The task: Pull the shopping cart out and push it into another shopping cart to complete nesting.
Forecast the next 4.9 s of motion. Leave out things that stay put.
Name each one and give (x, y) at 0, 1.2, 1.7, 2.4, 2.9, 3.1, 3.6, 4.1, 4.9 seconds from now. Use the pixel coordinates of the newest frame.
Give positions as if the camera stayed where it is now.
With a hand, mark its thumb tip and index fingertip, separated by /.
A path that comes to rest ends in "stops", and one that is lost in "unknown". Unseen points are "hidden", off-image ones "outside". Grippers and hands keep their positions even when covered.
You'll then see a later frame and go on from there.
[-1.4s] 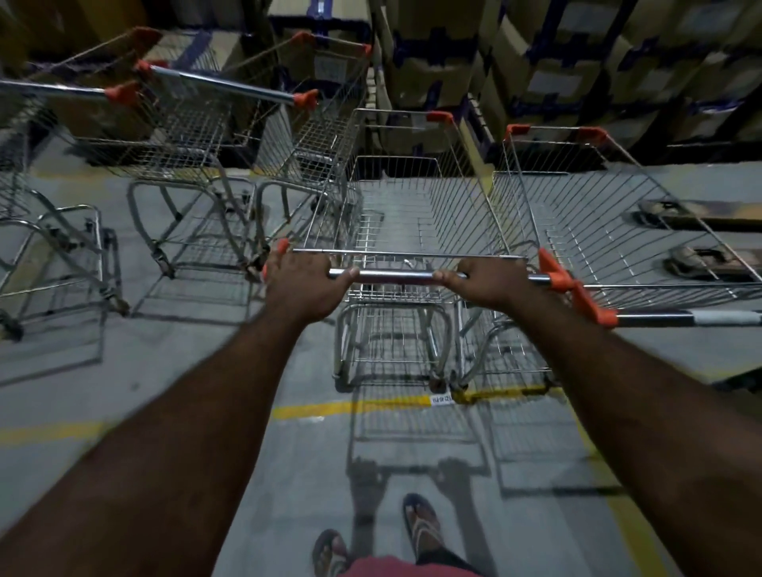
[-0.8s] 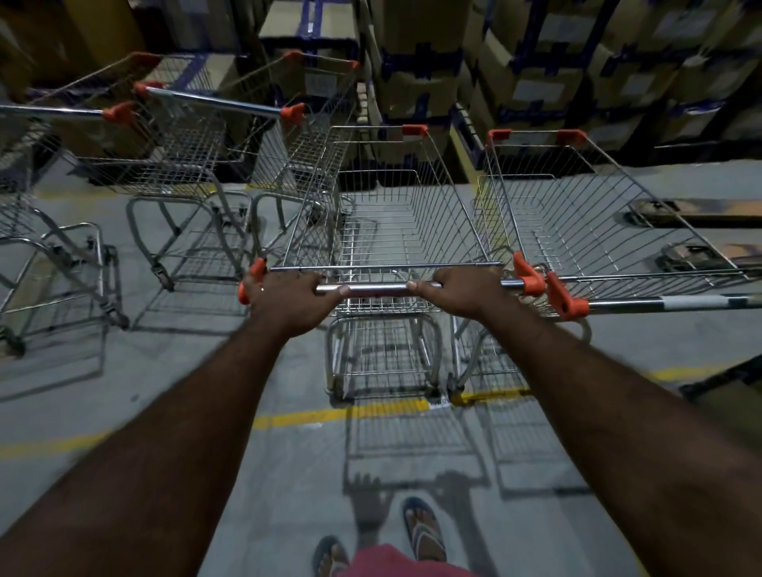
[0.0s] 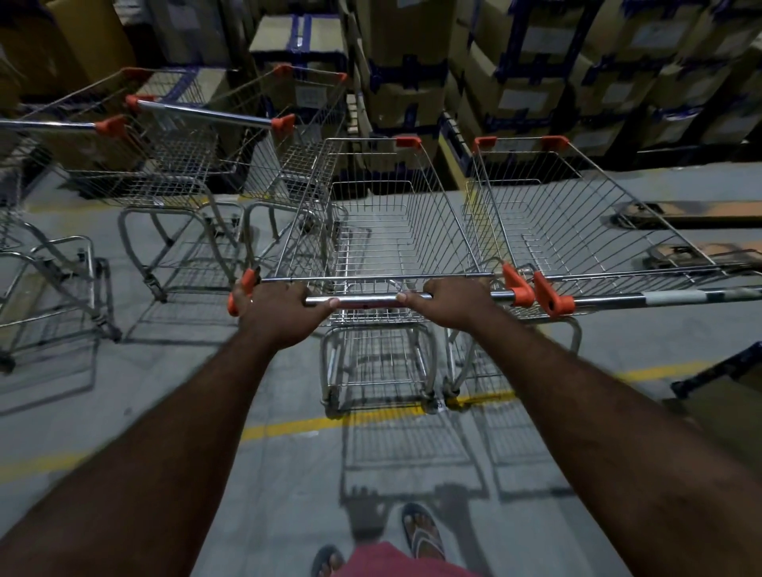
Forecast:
wire shopping cart with orange trim: (380, 244) (384, 249) (382, 246) (409, 249) stops
wire shopping cart with two orange corners: (286, 157) (286, 157) (286, 157) (286, 157) (286, 157) (286, 157) (286, 157) (292, 150) (304, 151)
left hand: (339, 298)/(304, 306) (343, 310)/(311, 315) (349, 300)/(319, 305) (287, 241)/(272, 253) (116, 153)/(117, 152) (78, 132)/(80, 128) (114, 101)/(113, 98) (179, 105)/(176, 101) (203, 110)/(196, 123)
right hand: (399, 292)/(423, 293) (404, 302)/(429, 306) (407, 301)/(433, 317) (292, 240)/(320, 249) (112, 159)/(158, 157) (83, 138)/(123, 135) (134, 101)/(161, 102) (204, 115)/(230, 122) (205, 116)/(248, 135)

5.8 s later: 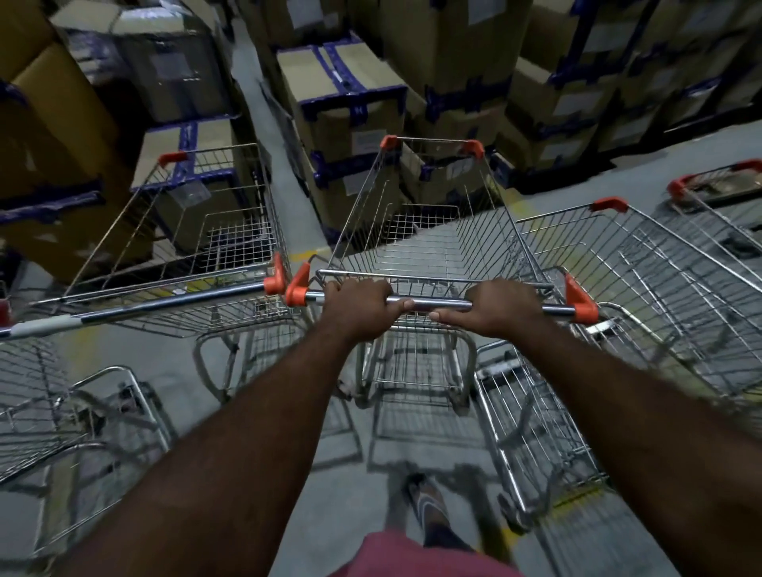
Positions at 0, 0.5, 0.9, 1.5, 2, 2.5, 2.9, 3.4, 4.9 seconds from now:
wire shopping cart with two orange corners: (426, 247) (422, 272) (409, 303) (399, 360) (422, 386) (425, 402) (429, 408) (432, 415) (436, 431)
left hand: (411, 297)/(386, 308) (413, 364)/(379, 374) (429, 453)/(391, 451) outside outside outside outside outside outside
right hand: (433, 316)/(482, 319) (437, 385)/(489, 378) (462, 481)/(501, 437) outside outside outside outside outside outside

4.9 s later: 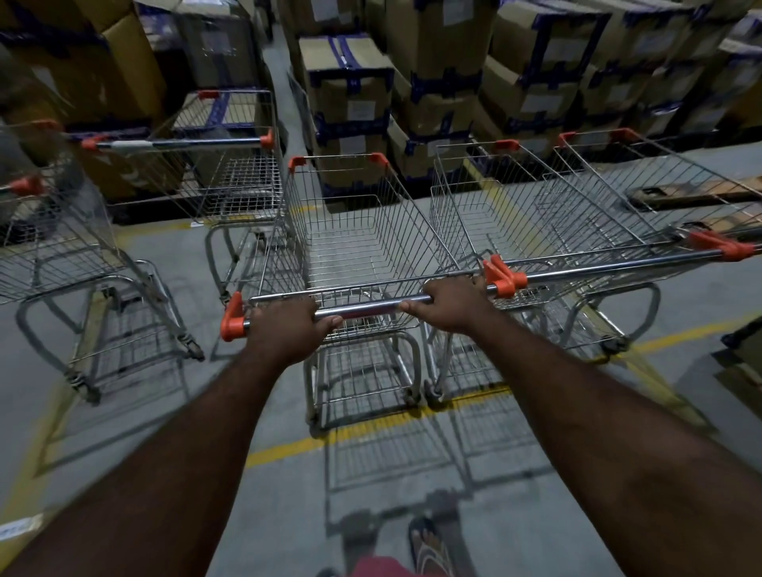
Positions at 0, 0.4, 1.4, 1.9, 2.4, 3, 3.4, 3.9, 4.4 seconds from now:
wire shopping cart with white handle sticker: (220, 167) (220, 167) (220, 167) (220, 167) (220, 167) (220, 167) (220, 167) (220, 167) (215, 148)
left hand: (339, 315)/(312, 323) (328, 309)/(302, 319) (331, 311)/(304, 319) (331, 310)/(308, 316) (332, 307)/(312, 307) (230, 249)/(225, 256) (81, 202)/(81, 206) (81, 163)/(81, 161) (131, 134)/(125, 132)
right hand: (399, 298)/(426, 305) (386, 295)/(415, 299) (391, 297)/(417, 302) (389, 295)/(420, 305) (387, 297)/(412, 296) (237, 260)/(261, 246) (93, 222)/(126, 206) (108, 167)/(138, 154) (163, 130)/(207, 136)

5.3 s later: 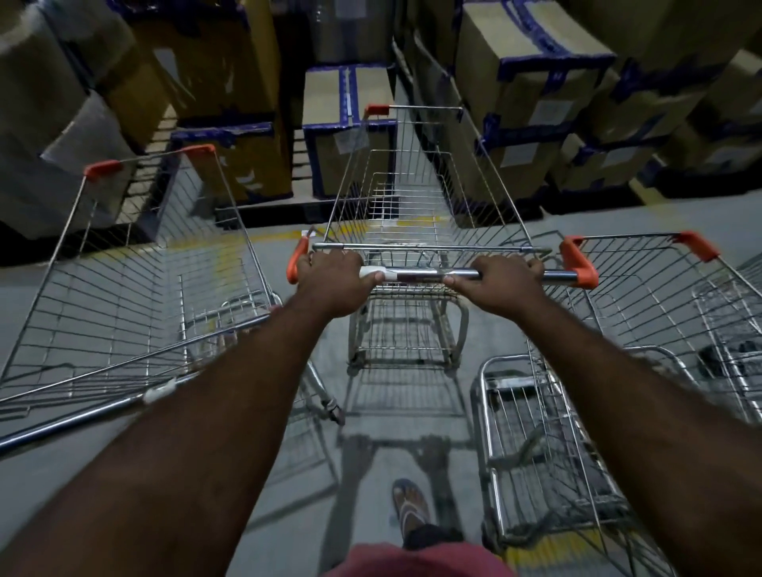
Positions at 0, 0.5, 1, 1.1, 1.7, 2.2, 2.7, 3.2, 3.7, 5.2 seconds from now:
wire shopping cart with white handle sticker: (417, 208) (402, 236) (392, 260) (390, 264) (393, 297) (406, 334) (418, 362) (430, 400) (419, 452) (421, 494)
left hand: (382, 271)/(357, 272) (353, 326)/(334, 321) (317, 369)/(301, 356) (324, 380)/(306, 365) (339, 466)/(317, 441) (372, 564)/(341, 536) outside outside outside outside
right hand: (443, 275)/(473, 285) (426, 324)/(457, 332) (398, 372)/(435, 377) (407, 378)/(443, 383) (453, 454)/(475, 448) (504, 533)/(524, 522) outside/(563, 554) outside outside outside

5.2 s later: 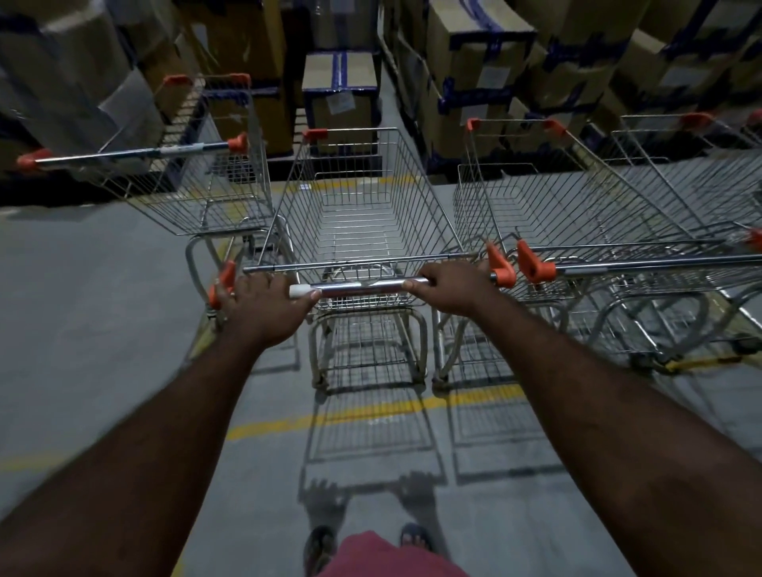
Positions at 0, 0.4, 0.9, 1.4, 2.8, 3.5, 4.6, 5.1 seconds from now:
wire shopping cart with sticker and two orange corners: (188, 161) (188, 161) (188, 161) (188, 161) (188, 161) (188, 161) (188, 141) (185, 146)
left hand: (318, 289)/(288, 290) (318, 302)/(291, 300) (320, 303)/(289, 300) (322, 305)/(291, 303) (289, 266)/(274, 280) (103, 227)/(102, 237) (116, 158)/(110, 163) (102, 163)/(96, 175)
right hand: (404, 278)/(418, 273) (407, 288)/(421, 284) (408, 290)/(423, 286) (410, 289)/(425, 291) (346, 271)/(363, 267) (121, 233)/(155, 225) (157, 150)/(183, 157) (147, 154)/(183, 160)

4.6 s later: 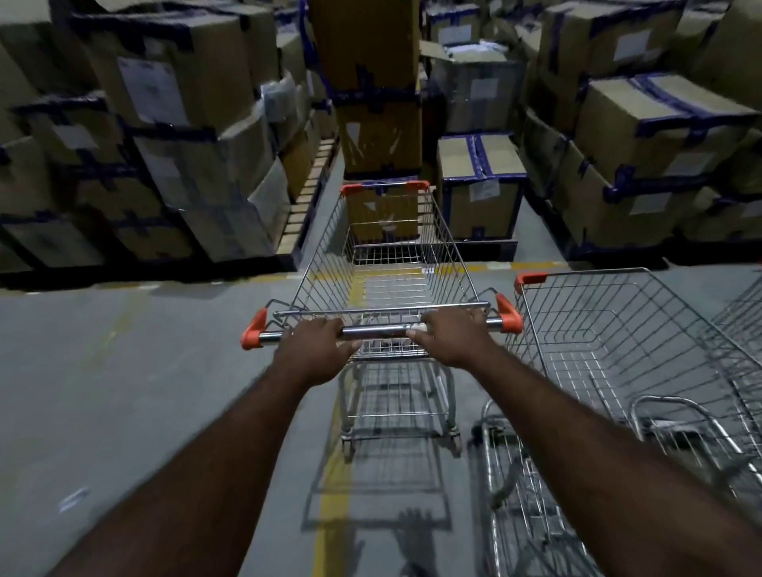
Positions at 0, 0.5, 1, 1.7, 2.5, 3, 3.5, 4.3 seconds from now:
wire shopping cart with sticker and two orange corners: (385, 274) (380, 279) (370, 307) (368, 348) (367, 401) (367, 443) (368, 477) (367, 508)
left hand: (359, 341)/(341, 338) (338, 345)/(319, 351) (321, 397)/(301, 397) (310, 480)/(281, 473) outside outside outside outside
right hand: (406, 328)/(423, 327) (399, 338)/(425, 333) (390, 389)/(424, 386) (391, 465)/(431, 453) outside/(440, 541) outside outside outside

